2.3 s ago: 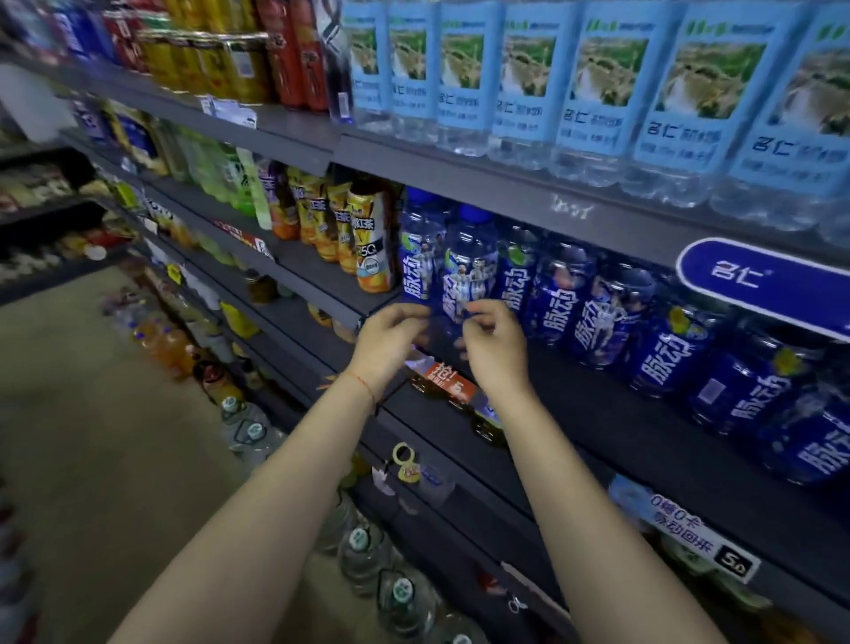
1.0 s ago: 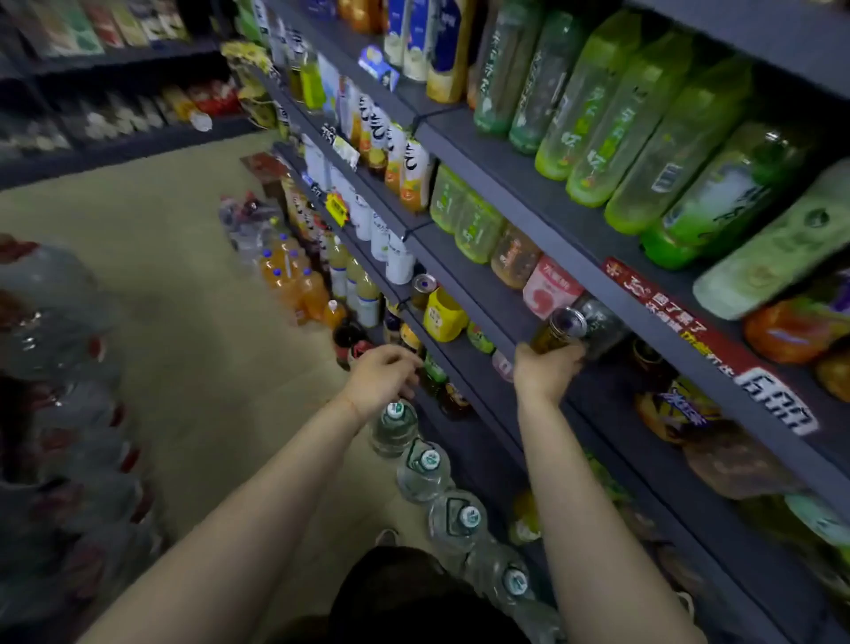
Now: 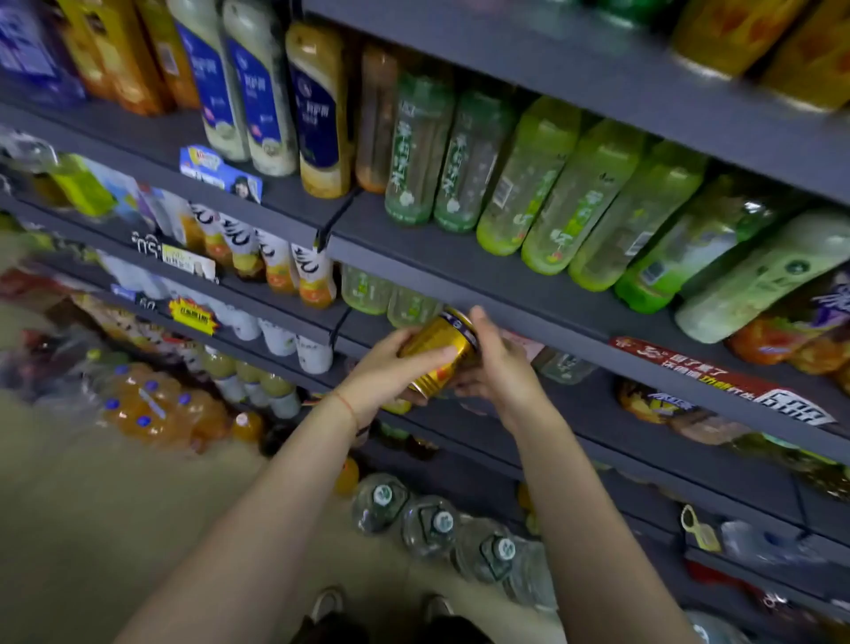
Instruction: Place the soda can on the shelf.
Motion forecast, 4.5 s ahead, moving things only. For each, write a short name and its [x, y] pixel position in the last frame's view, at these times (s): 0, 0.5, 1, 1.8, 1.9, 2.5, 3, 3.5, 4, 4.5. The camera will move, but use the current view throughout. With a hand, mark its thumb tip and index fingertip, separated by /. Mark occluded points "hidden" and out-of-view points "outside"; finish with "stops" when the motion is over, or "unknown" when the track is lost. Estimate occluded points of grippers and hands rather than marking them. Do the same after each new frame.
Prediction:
gold Red Bull can: [438, 351] [630, 163] outside outside outside outside outside stops
gold Red Bull can: [362, 375] [362, 375] [362, 375] [362, 375] [362, 375] [362, 375] [362, 375] [362, 375] [349, 374] [347, 388]
left hand: [454, 345]/[437, 331] [603, 83]/[623, 120] outside outside outside outside [658, 153]/[645, 206] [344, 354]/[350, 370] [325, 382]/[331, 392] [307, 406]/[312, 411]
right hand: [474, 308]/[451, 340] [632, 150]/[655, 115] unknown

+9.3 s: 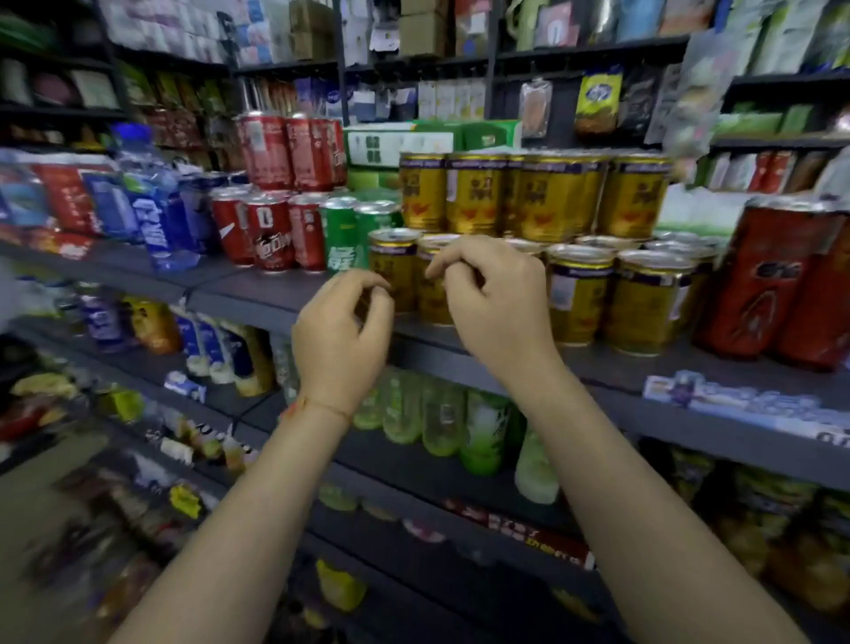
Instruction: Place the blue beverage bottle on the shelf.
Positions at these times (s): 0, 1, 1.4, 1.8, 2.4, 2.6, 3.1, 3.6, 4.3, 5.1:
blue Mizone bottle with peach label: [101, 319] [101, 319] [101, 319] [95, 311] outside outside [63, 598] outside outside outside
left hand: [377, 288]/[389, 290] outside [47, 346]/[58, 340] [89, 319]/[91, 306] outside/[16, 381] outside/[11, 393] [52, 543]/[124, 568] outside outside outside
right hand: [462, 261]/[433, 268] [45, 414]/[33, 411] [81, 341]/[100, 322] [78, 333]/[94, 312] outside outside outside/[38, 599] outside outside outside

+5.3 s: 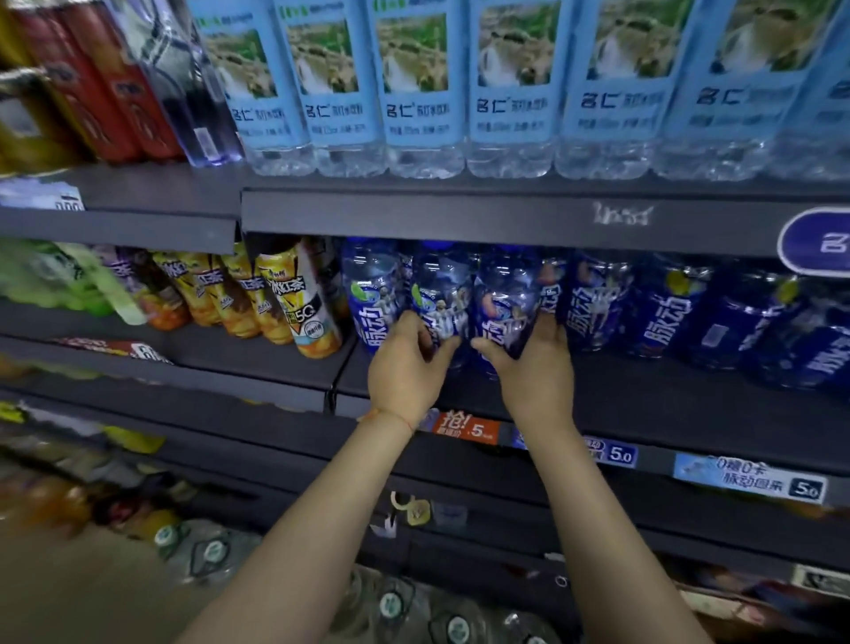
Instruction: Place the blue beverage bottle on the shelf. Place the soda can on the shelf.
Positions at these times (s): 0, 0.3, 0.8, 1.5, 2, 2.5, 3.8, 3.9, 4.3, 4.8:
left hand: [456, 337]/[424, 347] [421, 374]/[419, 351] outside outside outside outside outside outside outside outside
right hand: [478, 339]/[540, 311] [462, 376]/[505, 337] outside outside outside outside outside outside outside outside

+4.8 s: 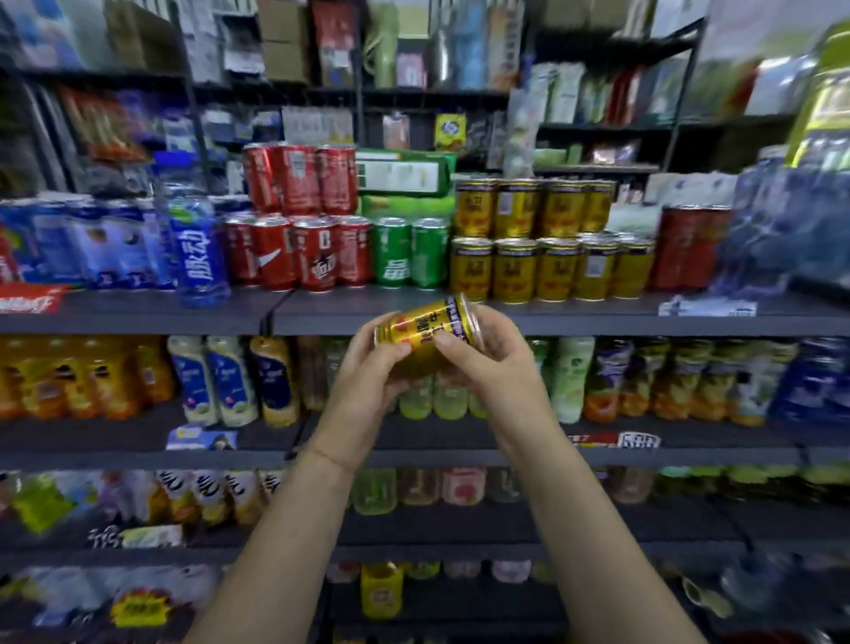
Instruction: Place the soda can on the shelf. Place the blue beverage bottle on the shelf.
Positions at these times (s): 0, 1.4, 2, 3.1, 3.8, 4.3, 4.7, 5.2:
gold Red Bull can: [428, 333] [561, 212] [550, 201] stops
blue Mizone bottle with lime label: [190, 232] [190, 232] [190, 232] [190, 229] [385, 379] outside outside outside
left hand: [408, 349]/[410, 320] [584, 280]/[574, 246] [582, 279]/[579, 236] [170, 295]/[155, 275] [347, 334]/[374, 344] outside outside outside
right hand: [433, 339]/[451, 315] [596, 195]/[605, 175] [608, 179]/[617, 154] [161, 263]/[198, 251] [401, 346]/[374, 387] [836, 558]/[809, 526] outside outside

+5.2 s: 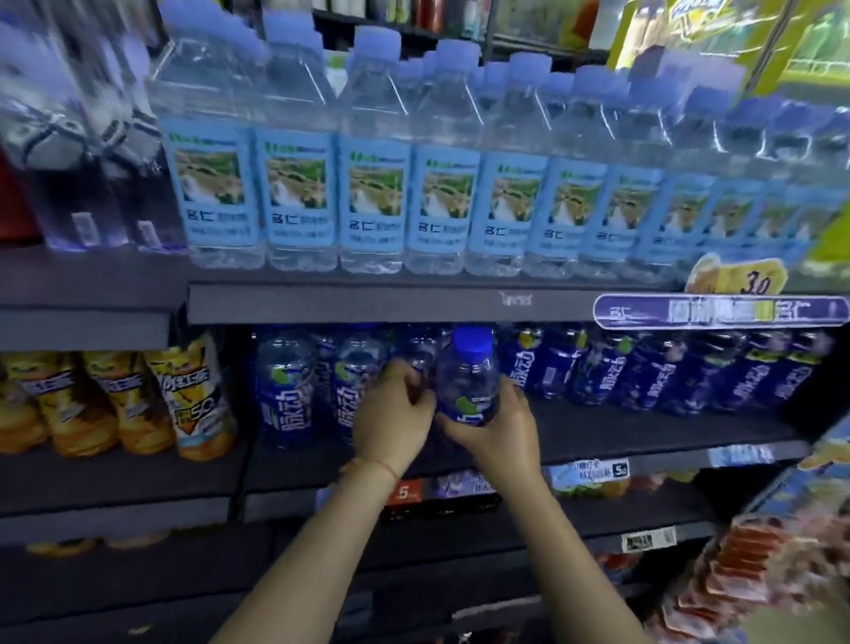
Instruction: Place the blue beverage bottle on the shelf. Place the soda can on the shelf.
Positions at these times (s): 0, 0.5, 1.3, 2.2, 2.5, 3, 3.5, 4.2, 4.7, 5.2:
blue Mizone bottle with lime label: [467, 385] [497, 368] [475, 412] hidden hidden hidden hidden hidden hidden hidden
left hand: [427, 387]/[419, 388] [434, 383]/[405, 379] [105, 561]/[116, 572] outside unknown
right hand: [436, 419]/[478, 379] [467, 409]/[483, 363] [200, 554]/[182, 567] outside outside unknown

